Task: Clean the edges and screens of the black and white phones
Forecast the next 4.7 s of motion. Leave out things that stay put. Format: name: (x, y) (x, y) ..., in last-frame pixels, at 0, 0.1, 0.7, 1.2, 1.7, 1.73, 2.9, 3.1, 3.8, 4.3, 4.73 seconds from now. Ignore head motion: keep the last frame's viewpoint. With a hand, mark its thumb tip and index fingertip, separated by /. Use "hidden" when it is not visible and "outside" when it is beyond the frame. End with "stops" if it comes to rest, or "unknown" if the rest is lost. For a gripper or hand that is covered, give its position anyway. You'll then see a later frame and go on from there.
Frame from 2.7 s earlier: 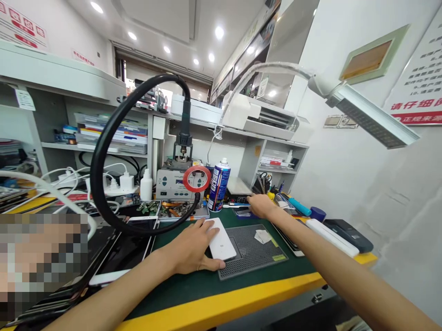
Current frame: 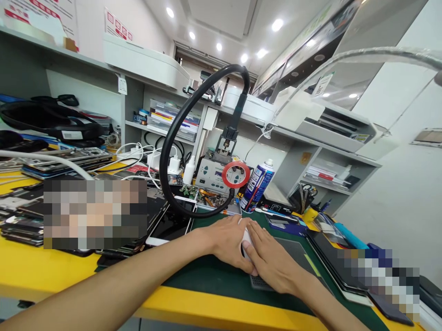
small white cleaning wipe: (246, 239) (247, 238) hidden hidden hidden hidden (258, 259) (256, 253) (245, 232) (245, 238) (246, 243)
white smartphone: (246, 242) (248, 241) (251, 231) (251, 231) (251, 232) (251, 233) (254, 245) (253, 244) (249, 247) (250, 239) (251, 233)
left hand: (256, 278)/(256, 224) (255, 278)/(255, 225) (246, 272)/(252, 219) (252, 278)/(254, 215) (246, 270)/(251, 218) (246, 271)/(251, 218) (255, 279)/(251, 221) (253, 277)/(249, 219) (257, 279)/(252, 220) (254, 276)/(248, 219) (248, 269)/(247, 220)
right hand: (244, 243)/(247, 223) (246, 255)/(247, 230) (240, 253)/(239, 226) (238, 240)/(233, 220) (241, 259)/(237, 234) (241, 263)/(237, 237) (265, 301)/(261, 260) (261, 286)/(259, 251) (245, 231)/(245, 218) (238, 233)/(237, 217) (243, 258)/(240, 234)

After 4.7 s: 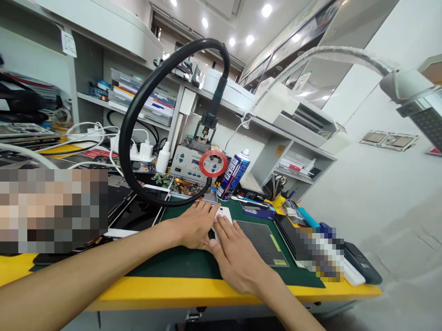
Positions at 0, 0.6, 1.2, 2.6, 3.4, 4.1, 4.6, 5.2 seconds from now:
small white cleaning wipe: (219, 229) (219, 237) (229, 241) (238, 243) stops
white smartphone: (224, 220) (226, 227) (231, 229) (238, 236) (241, 234) (244, 235) stops
left hand: (218, 252)/(222, 207) (225, 256)/(224, 207) (225, 256)/(232, 207) (238, 259)/(233, 209) (240, 255)/(239, 214) (241, 255)/(240, 212) (243, 257)/(240, 214) (244, 259)/(241, 214)
right hand: (212, 242)/(213, 220) (216, 267)/(218, 235) (222, 278)/(224, 242) (251, 274)/(251, 241) (253, 263)/(258, 243) (261, 263)/(262, 246) stops

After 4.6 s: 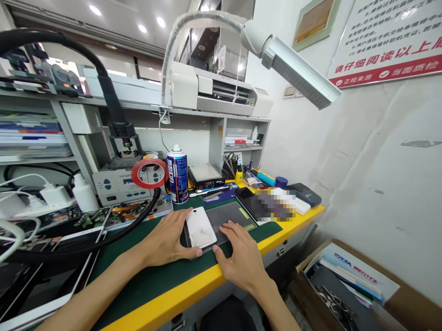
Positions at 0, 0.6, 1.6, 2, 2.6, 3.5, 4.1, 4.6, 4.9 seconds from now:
small white cleaning wipe: (201, 236) (201, 236) (198, 238) (197, 224) (192, 218) (198, 236) (199, 228) (191, 219) (190, 223)
white smartphone: (200, 228) (199, 229) (195, 228) (193, 229) (192, 230) (197, 227) (194, 228) (188, 231) (186, 232)
left hand: (199, 251)/(194, 210) (198, 253)/(194, 209) (195, 260)/(194, 210) (195, 257)/(193, 210) (196, 251)/(196, 210) (200, 245)/(192, 210) (196, 248)/(191, 210) (195, 250)/(193, 211) (194, 251)/(191, 209)
right hand: (219, 247)/(219, 229) (219, 244)/(218, 229) (194, 281)/(193, 244) (191, 249)/(195, 222) (184, 222)/(191, 208) (194, 271)/(196, 237) (195, 254)/(199, 227) (183, 226)/(191, 210) (178, 224)/(182, 210)

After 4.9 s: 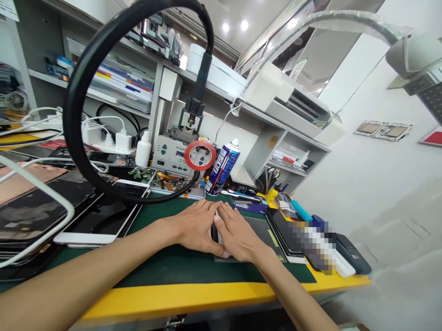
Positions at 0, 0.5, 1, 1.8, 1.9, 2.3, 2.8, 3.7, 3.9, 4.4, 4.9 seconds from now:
small white cleaning wipe: (221, 221) (221, 228) (220, 237) (230, 243) (229, 242) (228, 227) (222, 217) (222, 217) (223, 217) (233, 227) (235, 243)
white smartphone: (220, 230) (227, 216) (226, 225) (227, 230) (226, 230) (225, 229) (222, 230) (223, 232) (223, 232) (226, 230) (229, 229)
right hand: (216, 217)/(217, 203) (214, 231)/(215, 212) (222, 265)/(217, 237) (227, 281)/(229, 242) (227, 277)/(229, 240) (227, 246)/(227, 223) (221, 223)/(224, 208) (222, 219)/(223, 206) (223, 221)/(224, 207) (224, 248)/(230, 223) (222, 284)/(233, 242)

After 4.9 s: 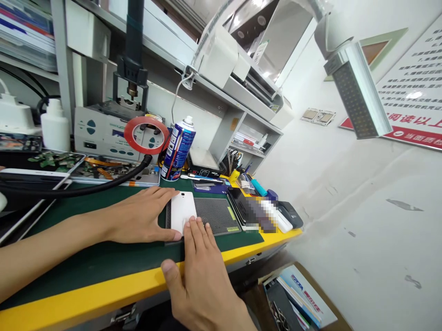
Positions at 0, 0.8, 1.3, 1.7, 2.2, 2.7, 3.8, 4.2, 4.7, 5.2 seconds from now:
small white cleaning wipe: (186, 224) (185, 228) (185, 216) (184, 218) (185, 222) (186, 226) (182, 212) (176, 201) (174, 207) (171, 214)
white smartphone: (182, 212) (181, 213) (179, 214) (180, 214) (181, 212) (183, 212) (179, 213) (174, 215) (171, 218) (178, 200)
left hand: (182, 233)/(180, 193) (180, 235)/(180, 193) (178, 235)/(179, 193) (178, 234)/(180, 194) (179, 234)/(181, 193) (182, 234)/(180, 193) (178, 235)/(180, 195) (178, 237)/(180, 196) (177, 239)/(175, 195) (172, 236)/(173, 195)
right hand: (167, 267)/(185, 224) (171, 270)/(182, 229) (174, 235)/(185, 213) (173, 238)/(183, 217) (172, 249)/(182, 221) (169, 265)/(184, 227) (175, 231)/(184, 209) (173, 207)/(182, 194) (165, 199)/(171, 189) (159, 219)/(165, 199)

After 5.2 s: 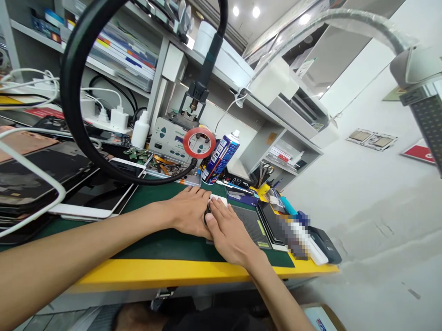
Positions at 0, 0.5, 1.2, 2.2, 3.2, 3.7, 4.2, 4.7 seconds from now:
small white cleaning wipe: (215, 216) (214, 223) (226, 232) (221, 228) (225, 216) hidden hidden hidden
white smartphone: (219, 203) (220, 213) (221, 216) (220, 215) (220, 216) (222, 219) (225, 221) (227, 220)
left hand: (214, 235)/(213, 198) (219, 237)/(215, 198) (221, 239)/(215, 197) (220, 238)/(215, 198) (220, 238)/(215, 199) (220, 239)/(216, 202) (221, 238)/(223, 226) (222, 237)/(221, 235)
right hand: (208, 217)/(209, 201) (212, 248)/(211, 223) (223, 268)/(225, 232) (221, 258)/(219, 229) (223, 231)/(223, 214) (230, 199)/(220, 199) stops

